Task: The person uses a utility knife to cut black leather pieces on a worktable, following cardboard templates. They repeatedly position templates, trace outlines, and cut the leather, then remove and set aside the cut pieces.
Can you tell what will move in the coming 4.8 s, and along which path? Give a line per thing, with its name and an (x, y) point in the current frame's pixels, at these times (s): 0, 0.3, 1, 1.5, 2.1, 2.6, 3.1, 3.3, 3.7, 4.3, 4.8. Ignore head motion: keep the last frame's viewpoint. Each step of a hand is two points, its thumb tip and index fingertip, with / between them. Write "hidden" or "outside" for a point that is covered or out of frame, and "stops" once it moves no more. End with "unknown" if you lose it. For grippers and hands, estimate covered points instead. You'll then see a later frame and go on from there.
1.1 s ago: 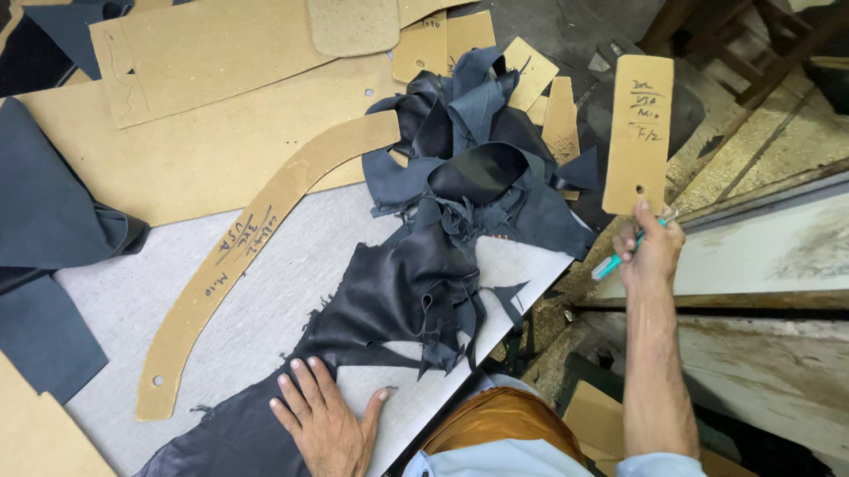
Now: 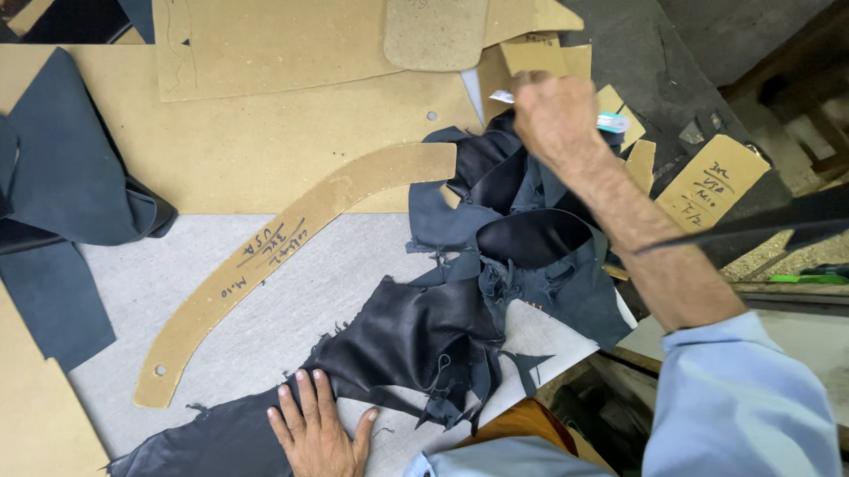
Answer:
teal utility knife: (584, 117) (693, 196) (667, 170) (702, 235) (535, 328) (591, 171) (747, 225) (661, 221) (580, 92) (571, 179) (555, 163)
cardboard template with curved notch: (533, 60) (595, 86) (605, 106) (690, 149) (690, 149) (690, 149) (690, 149) (690, 149) (690, 149) (690, 149) hidden
squarish cardboard template: (494, 80) (494, 80) (494, 80) (494, 80) (494, 80) (535, 113) (686, 167) (677, 160) (677, 163) (677, 163) hidden
crumpled black leather hide: (464, 285) (464, 285) (464, 285) (496, 283) (445, 325) (455, 343) stops
long curved cardboard template: (272, 241) (272, 241) (272, 241) (272, 241) (257, 275) (244, 287) stops
large wide cardboard template: (252, 148) (252, 148) (252, 148) (252, 148) (252, 148) (252, 148) (282, 143) (267, 144) (259, 157) (250, 216) (180, 230)
long tapered cardboard template: (318, 46) (318, 46) (318, 46) (318, 46) (318, 46) (318, 46) (318, 46) (318, 46) (318, 46) (344, 147) (359, 147)
rounded beige slab: (435, 32) (435, 32) (435, 32) (435, 32) (435, 32) (435, 32) (435, 32) (435, 32) (435, 32) (440, 155) (444, 152)
left hand: (374, 411)/(316, 376) (375, 409)/(317, 374) (371, 408)/(313, 371) (528, 246)/(501, 155) (412, 345)/(429, 310) (492, 417)/(518, 382) (385, 232)/(388, 176) (376, 222)/(366, 154) (361, 234)/(374, 201) (332, 317)/(345, 277) (383, 283)/(378, 257)
right hand: (531, 100)/(530, 82) (638, 169)/(631, 135) (624, 195)/(667, 145) (650, 242)/(702, 205) (506, 351)/(501, 323) (549, 166)/(579, 153) (718, 214)/(735, 220) (633, 201)/(651, 189) (544, 73)/(571, 52) (528, 191)/(535, 175) (516, 175)/(524, 159)

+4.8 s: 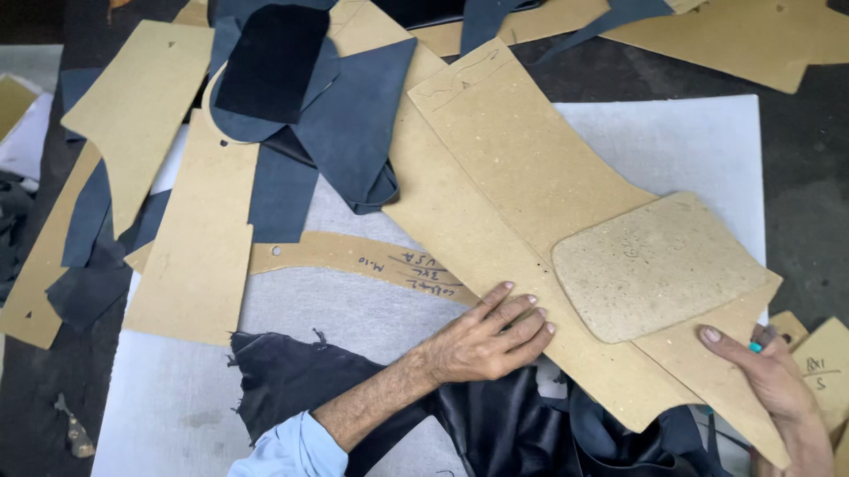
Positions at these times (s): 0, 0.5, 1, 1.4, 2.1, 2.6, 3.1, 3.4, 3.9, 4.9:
teal utility knife: (756, 346) (718, 352) (668, 359) (569, 398) (558, 381) (507, 395) (437, 315) (433, 317) (444, 316) (450, 314)
large wide cardboard template: (484, 238) (268, 108) stops
long tapered cardboard template: (570, 212) (591, 119) (589, 104) stops
rounded beige slab: (650, 266) (700, 156) (681, 166) (681, 166) (681, 166) (681, 166) (681, 166) (681, 166) hidden hidden
large folded blue-grey leather piece: (358, 126) (381, 118) (453, 152) (470, 253) (484, 256) (473, 251) stops
black rounded leather piece: (272, 64) (272, 64) (284, 135) (306, 171) (307, 166) (341, 185) (336, 180) (335, 189) stops
cardboard template with pointed tail: (139, 106) (139, 106) (139, 106) (139, 106) (139, 106) (139, 106) (139, 106) (139, 106) (126, 78) (113, 95)
left hand: (536, 351)/(548, 328) (416, 200)/(387, 143) (482, 219)/(505, 194) (508, 358)/(531, 339) (342, 230)/(338, 197) (355, 269)/(348, 240) (376, 259)/(358, 217) (296, 175)/(255, 132) (159, 116)/(150, 101) (166, 158)/(142, 128)
right hand: (705, 330)/(715, 317) (711, 281)/(739, 268) (621, 333)/(644, 297) (526, 378)/(564, 326) (542, 363)/(555, 332) (498, 359)/(512, 334) (419, 305)/(438, 276) (419, 309)/(438, 277) (428, 310)/(448, 280) (435, 308)/(452, 280)

